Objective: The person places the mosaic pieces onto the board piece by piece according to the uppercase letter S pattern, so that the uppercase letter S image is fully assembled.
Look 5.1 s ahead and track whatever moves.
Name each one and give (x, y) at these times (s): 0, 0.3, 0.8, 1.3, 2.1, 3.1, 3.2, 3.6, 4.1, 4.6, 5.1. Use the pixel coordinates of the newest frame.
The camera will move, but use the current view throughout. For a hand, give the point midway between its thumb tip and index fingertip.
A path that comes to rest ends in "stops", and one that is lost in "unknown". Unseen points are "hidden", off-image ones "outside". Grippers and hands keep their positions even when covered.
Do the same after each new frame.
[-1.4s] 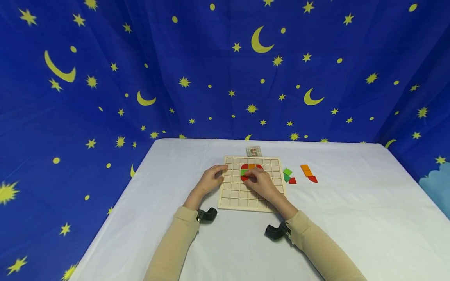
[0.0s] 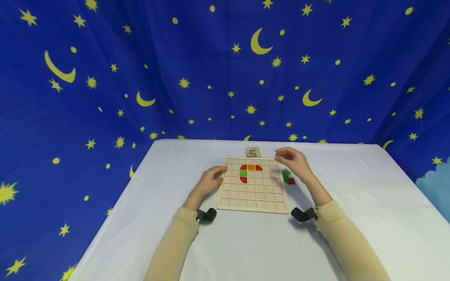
orange square mosaic piece: (303, 168) (303, 168) (303, 168) (304, 168) (303, 165) (271, 154) (267, 156) (254, 161) (252, 174) (251, 179) (251, 180)
right hand: (274, 155) (299, 155) (307, 164) (304, 167) (303, 163) (270, 154) (266, 155) (254, 160) (251, 173) (249, 177) (249, 178)

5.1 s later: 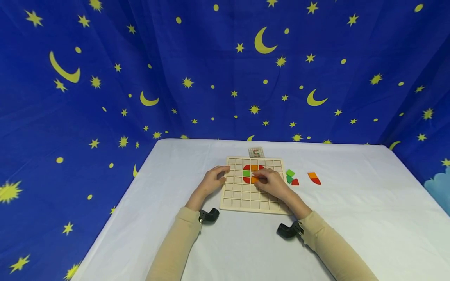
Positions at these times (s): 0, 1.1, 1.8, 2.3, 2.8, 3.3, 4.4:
right hand: (252, 179) (289, 161) (286, 177) (288, 175) (288, 174) (290, 178) (289, 173)

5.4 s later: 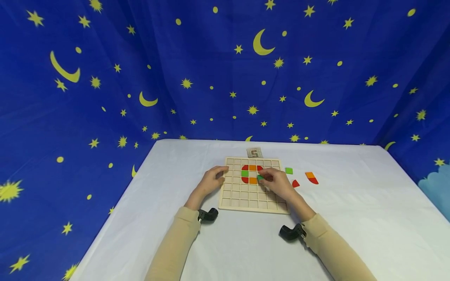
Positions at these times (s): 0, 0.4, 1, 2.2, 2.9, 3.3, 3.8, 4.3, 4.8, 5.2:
light green square mosaic piece: (289, 171) (289, 171) (289, 171) (289, 170) (277, 166) (267, 177) (263, 184) (262, 188) stops
right hand: (258, 178) (258, 179) (261, 173) (289, 169) (276, 165) (266, 175) (262, 185) (260, 188) (260, 188) (270, 170)

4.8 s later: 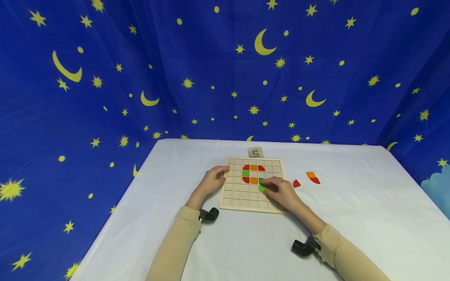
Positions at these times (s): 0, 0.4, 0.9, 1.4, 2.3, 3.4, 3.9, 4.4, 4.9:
red quarter-circle mosaic piece: (297, 184) (297, 184) (297, 184) (296, 184) (295, 184) (294, 181) (277, 182) (263, 194) (263, 195)
right hand: (261, 188) (271, 170) (301, 169) (294, 184) (295, 184) (290, 180) (273, 182) (260, 194) (259, 195)

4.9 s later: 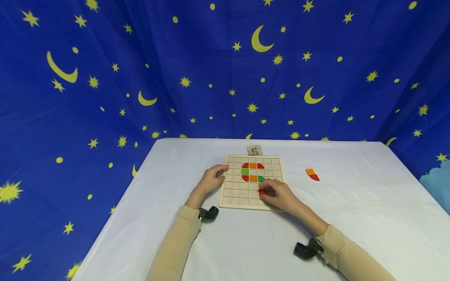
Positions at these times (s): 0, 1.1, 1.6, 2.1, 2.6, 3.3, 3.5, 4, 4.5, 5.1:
orange square mosaic piece: (310, 172) (310, 172) (310, 171) (310, 168) (291, 163) (253, 185) (253, 190) stops
right hand: (258, 193) (311, 162) (310, 170) (310, 166) (291, 161) (252, 184) (251, 189) (250, 191) (250, 191) (279, 160)

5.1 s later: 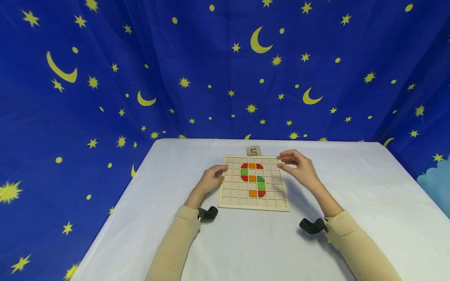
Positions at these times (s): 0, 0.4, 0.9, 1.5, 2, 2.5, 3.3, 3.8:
red quarter-circle mosaic piece: (315, 178) (315, 178) (315, 178) (314, 177) (314, 176) (313, 160) (256, 165) (244, 174)
right hand: (278, 160) (311, 154) (318, 162) (314, 173) (313, 174) (311, 159) (254, 165) (242, 173)

